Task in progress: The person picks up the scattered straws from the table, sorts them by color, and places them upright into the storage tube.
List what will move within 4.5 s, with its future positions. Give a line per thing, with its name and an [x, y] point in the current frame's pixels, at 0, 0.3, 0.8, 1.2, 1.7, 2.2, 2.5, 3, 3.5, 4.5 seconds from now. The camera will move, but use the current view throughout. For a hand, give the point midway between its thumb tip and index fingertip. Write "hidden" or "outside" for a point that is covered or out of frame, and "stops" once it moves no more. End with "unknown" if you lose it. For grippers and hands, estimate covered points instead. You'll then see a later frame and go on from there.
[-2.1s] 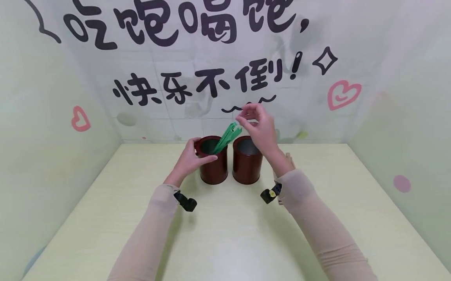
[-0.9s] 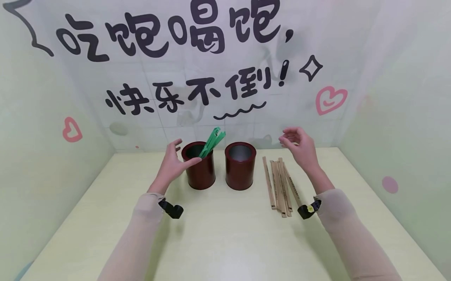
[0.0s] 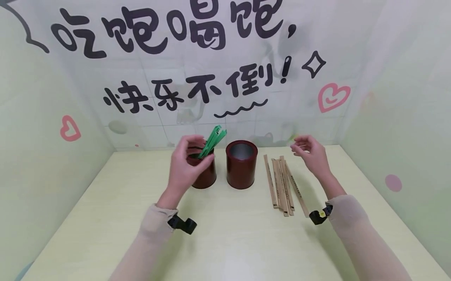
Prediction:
brown paper-wrapped straw: [297, 189] [297, 189] [297, 189] [297, 189] [297, 187] [293, 162] [287, 129] [267, 116] [253, 146] [253, 146]
left hand: [203, 148] [226, 162] [231, 158] stops
right hand: [286, 144] [288, 145] [291, 158] [289, 177] [289, 187] [288, 162] [280, 139] [259, 125] [260, 134] [282, 183]

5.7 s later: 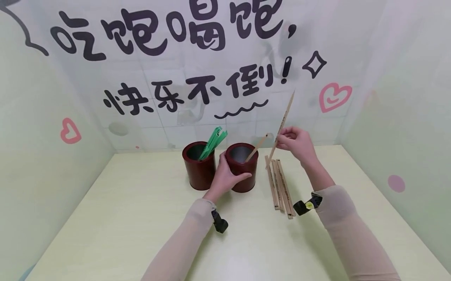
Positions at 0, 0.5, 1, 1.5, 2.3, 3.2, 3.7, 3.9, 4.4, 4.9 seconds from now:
brown paper-wrapped straw: [280, 129] [269, 124] [255, 145] [255, 145] [255, 145] [255, 145] hidden hidden hidden hidden
brown paper-wrapped straw: hidden hidden [287, 187] [287, 187] [287, 189] [288, 125] [261, 134] [255, 146] stops
right hand: [272, 136] [260, 129] [269, 132] [283, 158] [278, 185] [279, 131] [261, 128] [264, 129] [273, 134] [276, 179]

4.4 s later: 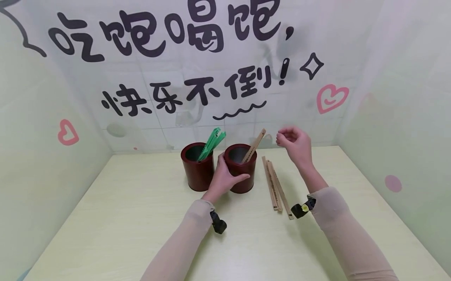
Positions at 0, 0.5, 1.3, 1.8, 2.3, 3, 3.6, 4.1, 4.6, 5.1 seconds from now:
brown paper-wrapped straw: [280, 190] [280, 192] [283, 174] [284, 137] [279, 122] [254, 148] [254, 150] hidden hidden hidden
brown paper-wrapped straw: hidden hidden [276, 187] [276, 187] [276, 187] [276, 187] [276, 187] [277, 187] [278, 169] [279, 130]
right hand: [271, 135] [274, 180] [276, 170] [278, 142] [269, 130] [259, 136] [269, 160] [270, 187] [270, 170] [269, 137]

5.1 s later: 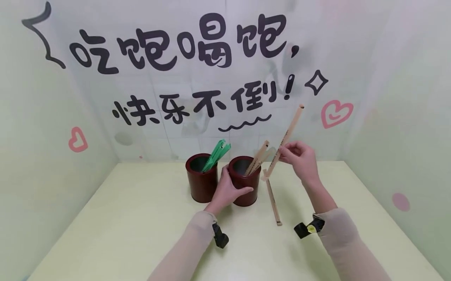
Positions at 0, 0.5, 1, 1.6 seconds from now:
brown paper-wrapped straw: [284, 142] [263, 147] [256, 159] [256, 159]
right hand: [274, 149] [257, 150] [270, 158] [269, 197]

